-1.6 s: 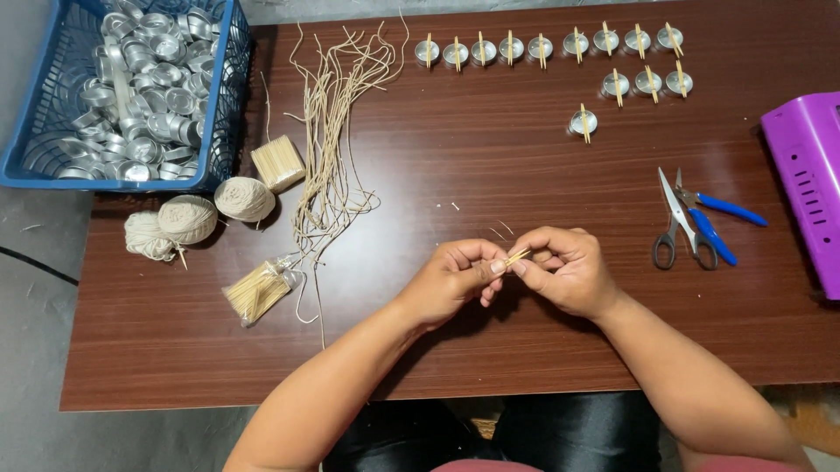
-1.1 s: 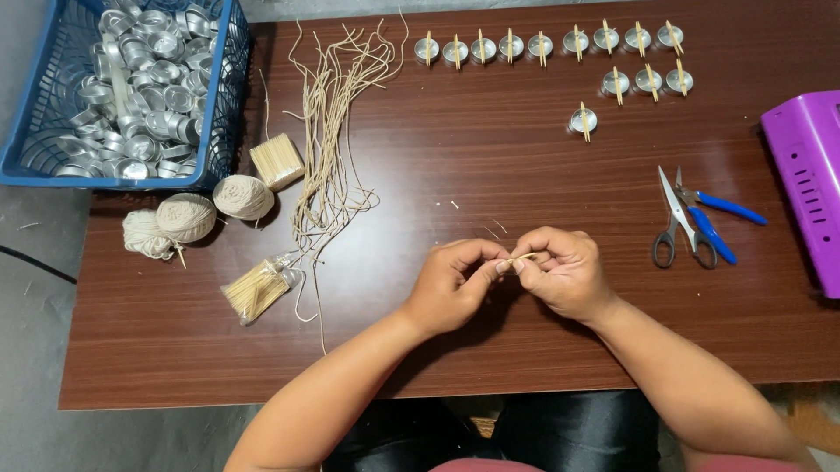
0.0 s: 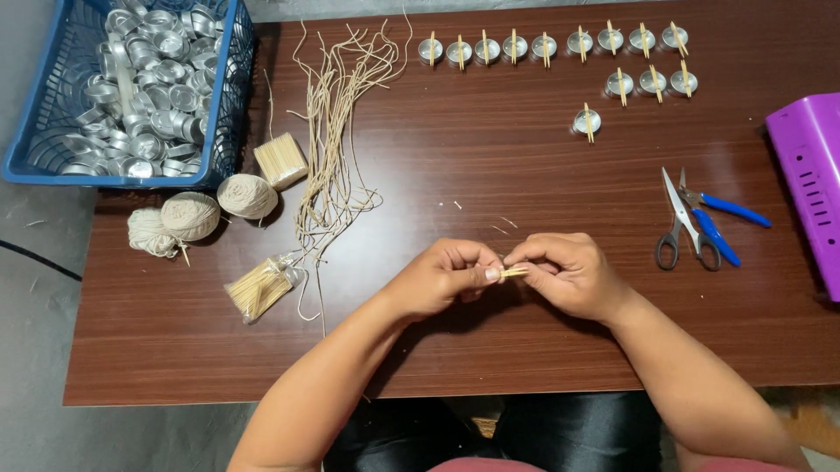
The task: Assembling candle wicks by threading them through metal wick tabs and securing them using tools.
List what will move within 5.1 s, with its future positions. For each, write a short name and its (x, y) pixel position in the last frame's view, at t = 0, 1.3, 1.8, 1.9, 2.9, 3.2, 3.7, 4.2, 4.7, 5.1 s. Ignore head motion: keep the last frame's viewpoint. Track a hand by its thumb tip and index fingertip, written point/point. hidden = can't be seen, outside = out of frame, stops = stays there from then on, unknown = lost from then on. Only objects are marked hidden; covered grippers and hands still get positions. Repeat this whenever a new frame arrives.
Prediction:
pair of toothpicks with wick: (512, 273) (512, 281) (494, 253) (496, 250) (485, 227) (488, 229) (488, 231) (491, 231) stops
blue-handled wire cutters: (713, 215) (713, 215) (713, 215) (713, 215) (713, 215) (708, 211) (717, 224) (622, 307) (522, 288) (514, 289)
coil of thin wire: (505, 227) (560, 228) hidden hidden (560, 228) (555, 231) (559, 235) (575, 236) (562, 231) (541, 229)
left hand: (502, 274)/(496, 282) (499, 278)/(501, 287) (485, 255)/(489, 258) (485, 250)/(490, 253) (475, 233)/(479, 240) (477, 236)/(481, 243) (477, 238)/(480, 243) (481, 237)/(487, 236) (491, 240)/(496, 235) (494, 240)/(496, 234)
right hand: (512, 264)/(505, 267) (511, 266)/(508, 273) (505, 260)/(506, 259) (505, 259)/(504, 257) (729, 182)/(724, 154) (734, 232)/(742, 202) (703, 245)/(738, 207) (606, 331)/(562, 277) (510, 298)/(485, 287) (510, 297)/(481, 291)

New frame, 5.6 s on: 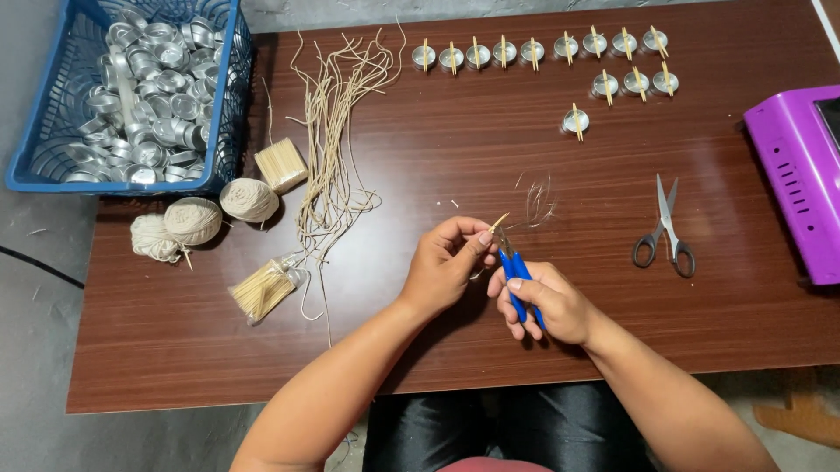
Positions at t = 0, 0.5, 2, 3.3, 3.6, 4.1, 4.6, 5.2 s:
pair of toothpicks with wick: (495, 227) (468, 207) (479, 216) (495, 236) stops
blue-handled wire cutters: (517, 279) (547, 296) (703, 227) (708, 235) stops
coil of thin wire: (538, 203) (519, 258) stops
left hand: (489, 234)/(491, 230) (462, 219)/(466, 218) (473, 230)/(480, 232) (488, 244)/(491, 244) (489, 242)/(491, 243) (487, 241)/(487, 242) (493, 243)/(491, 240) (492, 242)/(492, 237)
right hand: (509, 282)/(493, 297) (546, 293)/(508, 313) (693, 238)/(735, 208) (494, 237)/(489, 238) (495, 233)/(492, 238) (506, 227)/(495, 212) (504, 220)/(503, 218) (497, 227)/(497, 229)

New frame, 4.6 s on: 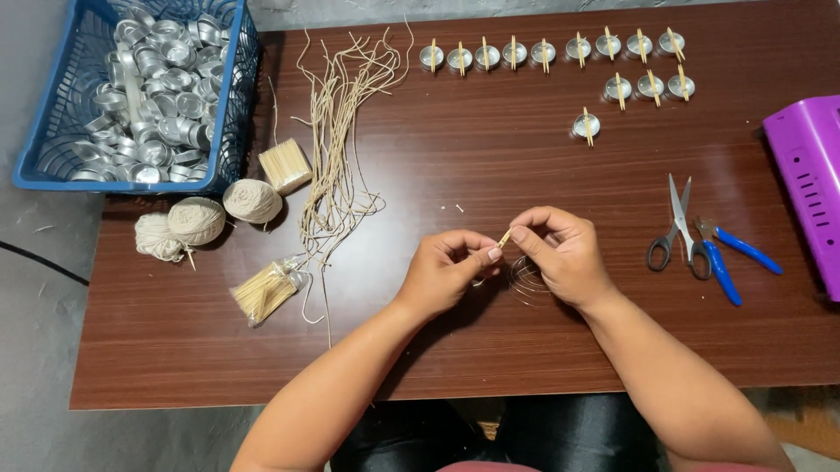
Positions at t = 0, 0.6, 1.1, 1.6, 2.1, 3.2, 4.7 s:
right hand: (511, 228)/(510, 226) (503, 235)/(503, 237) (504, 231)/(505, 237) (506, 233)/(505, 240) (499, 239)/(501, 238) (495, 241)/(491, 243) (500, 234)/(498, 224)

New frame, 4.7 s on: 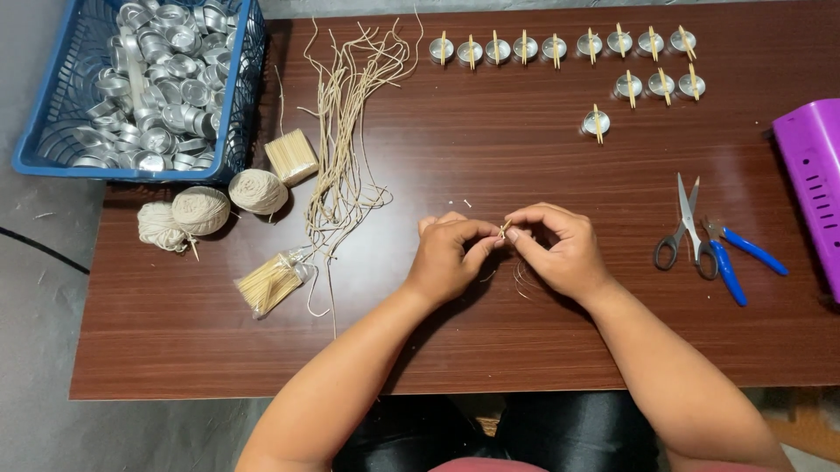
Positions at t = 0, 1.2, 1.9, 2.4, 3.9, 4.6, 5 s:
pair of toothpicks with wick: (503, 231) (502, 234) (508, 229) (506, 231) (546, 191) stops
left hand: (500, 239)/(500, 234) (499, 244)/(498, 235) (406, 153)/(407, 138) (218, 120)/(204, 109) (505, 181)/(507, 173) (518, 211)/(511, 175) (516, 222)/(519, 181)
right hand: (509, 229)/(508, 219) (515, 223)/(514, 223) (527, 212)/(526, 216) (525, 219)/(527, 224) (563, 180)/(562, 176) (572, 182)/(567, 178) (558, 193)/(557, 177)

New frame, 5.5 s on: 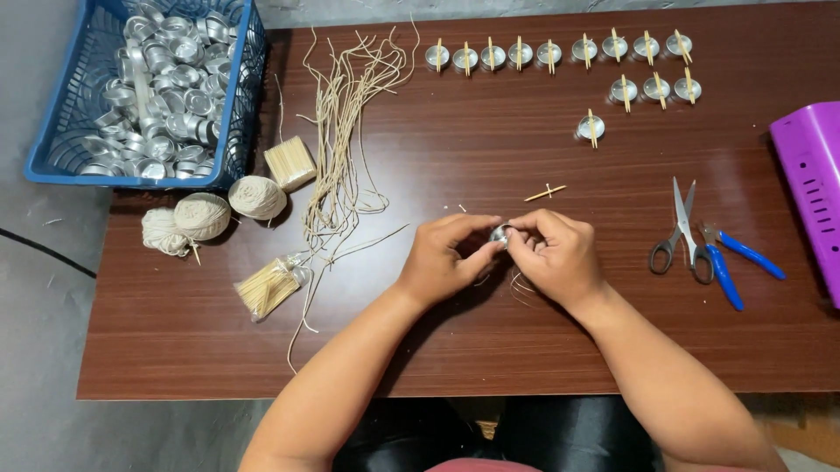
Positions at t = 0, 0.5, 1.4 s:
left hand: (501, 245)/(502, 220) (490, 232)/(487, 230) (485, 228)/(486, 224)
right hand: (513, 230)/(513, 225) (506, 227)/(503, 228) (493, 235)/(495, 226)

